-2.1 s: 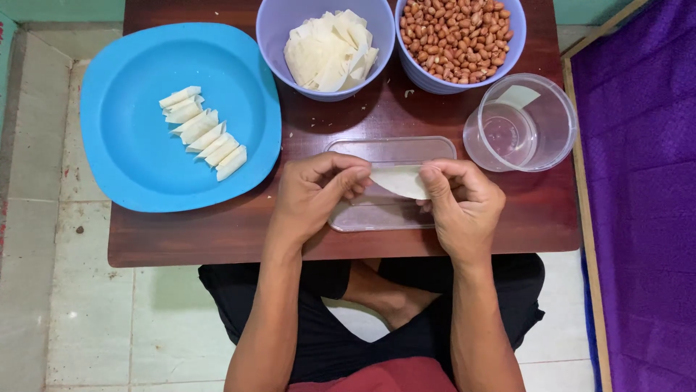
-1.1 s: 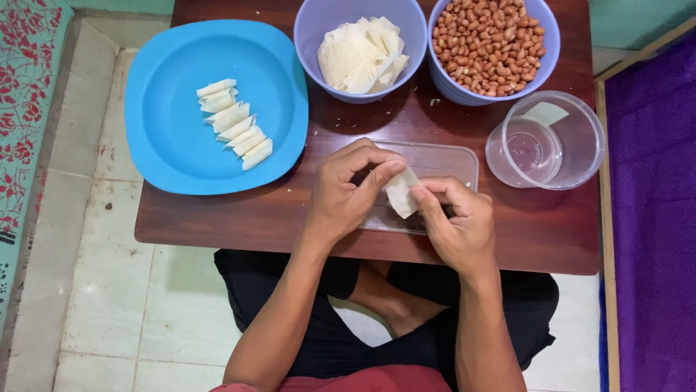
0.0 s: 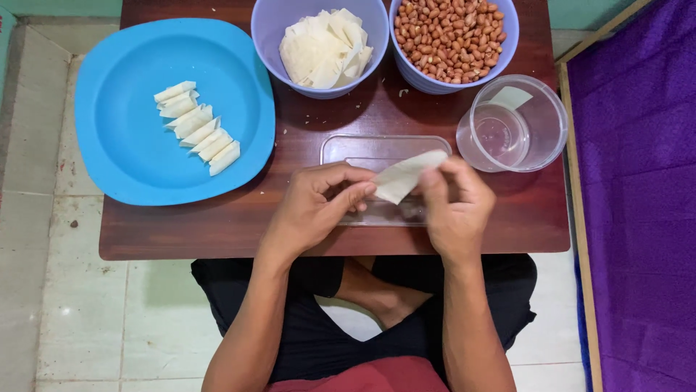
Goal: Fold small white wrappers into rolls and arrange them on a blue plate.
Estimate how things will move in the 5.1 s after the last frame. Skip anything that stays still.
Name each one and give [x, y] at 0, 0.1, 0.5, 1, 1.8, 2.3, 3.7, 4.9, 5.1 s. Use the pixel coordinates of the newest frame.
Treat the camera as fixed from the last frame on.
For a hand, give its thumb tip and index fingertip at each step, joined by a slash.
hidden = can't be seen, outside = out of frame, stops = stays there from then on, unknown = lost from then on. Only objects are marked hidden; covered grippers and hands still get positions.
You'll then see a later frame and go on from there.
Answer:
thin white wrapper: [405, 176] [408, 170] [390, 179] [381, 188] [390, 182] [388, 184] [385, 184] [384, 189] [384, 192]
left hand: [372, 188]/[382, 182] [370, 183]/[381, 176] [358, 186]/[368, 180] [391, 192]/[393, 159] [374, 174]/[370, 170] [376, 182]/[366, 179] [378, 191]/[362, 190] [378, 187]/[368, 166] [378, 191]/[365, 186]
right hand: [427, 169]/[422, 168] [383, 191]/[394, 179] [402, 176]/[402, 178] [432, 192]/[404, 182] [405, 176]/[408, 156] [402, 179]/[404, 164] [397, 176]/[398, 165] [402, 180]/[403, 170] [401, 180]/[404, 172]

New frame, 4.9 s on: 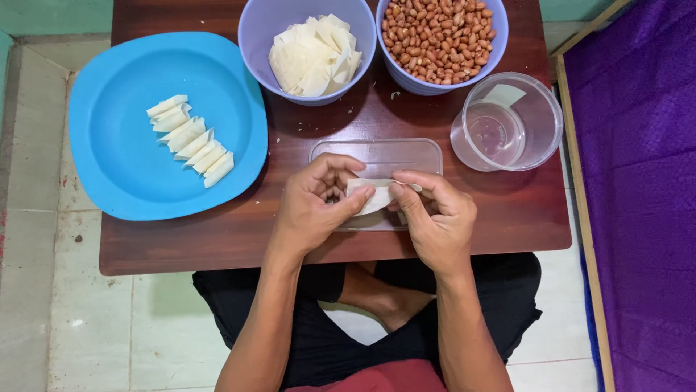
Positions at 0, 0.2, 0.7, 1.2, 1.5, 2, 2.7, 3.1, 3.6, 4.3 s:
left hand: [371, 192]/[361, 171] [372, 195]/[358, 191] [372, 194]/[358, 192] [371, 194]/[348, 189] [372, 193]/[344, 192] [373, 191]/[341, 199] [362, 181]/[352, 183] [364, 187]/[354, 189] [368, 195]/[351, 201] [367, 194]/[351, 194]
right hand: [395, 184]/[396, 173] [394, 184]/[397, 175] [394, 184]/[396, 176] [394, 185]/[397, 176] [393, 184]/[394, 176] [393, 184]/[394, 176] [394, 191]/[396, 204] stops

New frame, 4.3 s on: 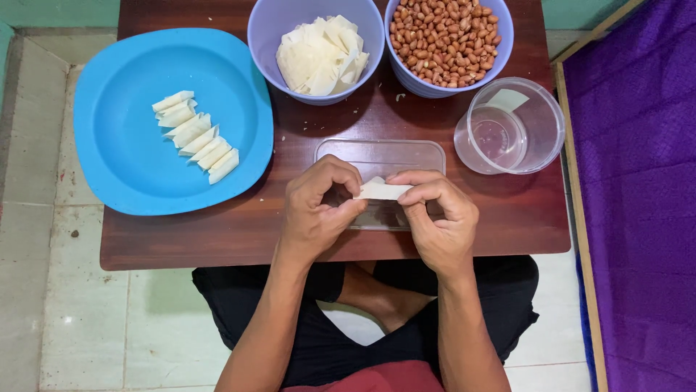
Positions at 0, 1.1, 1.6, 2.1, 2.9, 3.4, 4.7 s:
thin white wrapper: [383, 191] [368, 240] [371, 244] [371, 244] [365, 214] [367, 211] [394, 182]
clear rectangular plastic lid: [381, 183] [374, 193] [372, 195] [372, 195] [372, 197] [372, 200] [378, 194]
left hand: [374, 193]/[359, 193] [373, 214]/[365, 215] [378, 225]/[370, 224] [374, 226]/[366, 223] [347, 207]/[353, 194] [342, 208]/[347, 200] [378, 186]/[368, 194]
right hand: [400, 190]/[402, 207] [375, 214]/[374, 214] [380, 218]/[382, 220] [376, 217]/[382, 222] [405, 180]/[398, 214] [399, 136]/[390, 109] [426, 178]/[424, 169]

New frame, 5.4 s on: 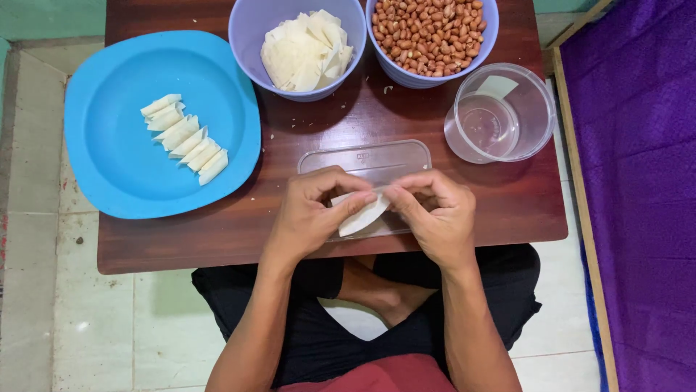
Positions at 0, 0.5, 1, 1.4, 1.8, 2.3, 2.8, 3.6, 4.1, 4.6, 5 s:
thin white wrapper: [364, 213] [380, 188] [358, 175] [357, 182] [365, 183] [365, 185] [365, 185] [366, 183] [367, 177] stops
left hand: [376, 198]/[374, 187] [362, 186]/[362, 178] [335, 169]/[345, 165] [349, 171]/[357, 169] [357, 169]/[365, 171] [396, 72]/[406, 62] [381, 52]/[390, 47] [363, 205]/[366, 186] [358, 209]/[358, 204] [362, 205]/[361, 202] [367, 200]/[365, 199]
right hand: [391, 188]/[394, 181] [409, 171]/[421, 155] [371, 172]/[370, 165] [366, 199]/[361, 186] [373, 198]/[369, 185] [432, 123]/[423, 104] [411, 54]/[406, 49] [377, 199]/[376, 190] [369, 212]/[362, 200] [375, 204]/[369, 200] [377, 197]/[370, 192]

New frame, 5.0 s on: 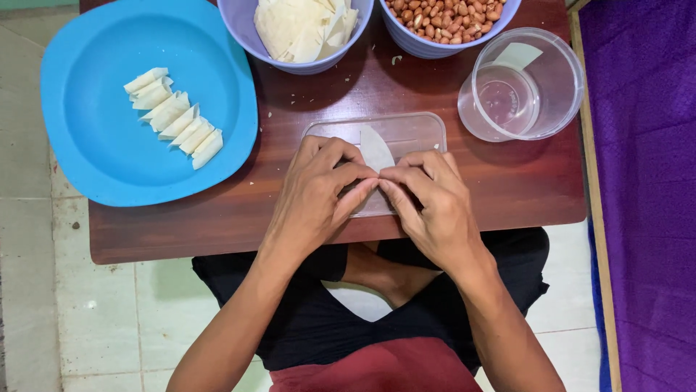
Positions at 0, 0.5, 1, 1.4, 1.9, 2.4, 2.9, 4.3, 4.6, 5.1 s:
thin white wrapper: [376, 152] [373, 152] [373, 150] [372, 147] [373, 146] [376, 144] [379, 144] [378, 150] [376, 158] [381, 169]
left hand: [376, 182]/[373, 181] [373, 182]/[372, 177] [375, 179]/[370, 176] [372, 177]/[368, 174] [372, 172]/[368, 171] [376, 168]/[371, 167] [378, 165]/[372, 164] [379, 165]/[371, 162] [380, 172]/[374, 153] [375, 169]/[384, 148]
right hand: [386, 179]/[379, 173] [383, 182]/[378, 178] [382, 177]/[379, 172] [379, 173]/[380, 170] [380, 172]/[379, 171] [384, 167]/[381, 167] [385, 163]/[384, 164] [386, 159]/[386, 156] [387, 163]/[385, 159] [391, 158]/[380, 175]

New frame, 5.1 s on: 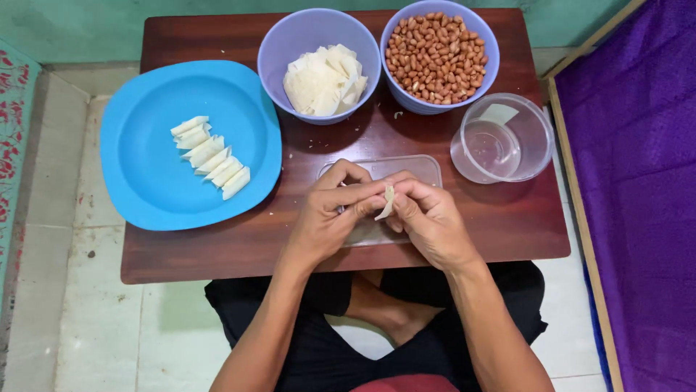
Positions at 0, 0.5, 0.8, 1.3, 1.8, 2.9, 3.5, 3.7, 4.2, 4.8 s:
thin white wrapper: [386, 203] [383, 188] [378, 185] [375, 189] [375, 193] hidden [388, 201] [392, 195] stops
left hand: [382, 200]/[390, 183] [382, 191]/[379, 184] [385, 191]/[378, 184] [388, 197]/[374, 188] [390, 204]/[373, 194] [384, 206]/[384, 198] [392, 208]/[387, 184] [394, 201]/[392, 186] [396, 200]/[396, 194] [391, 187]/[392, 192]
right hand: [396, 192]/[386, 206] [381, 202]/[386, 173] [391, 190]/[386, 186] [390, 193]/[378, 190] [390, 193]/[378, 192] [384, 203]/[369, 204] [398, 198]/[382, 203] [399, 193]/[387, 190] [401, 191]/[396, 189] [428, 180]/[416, 170]

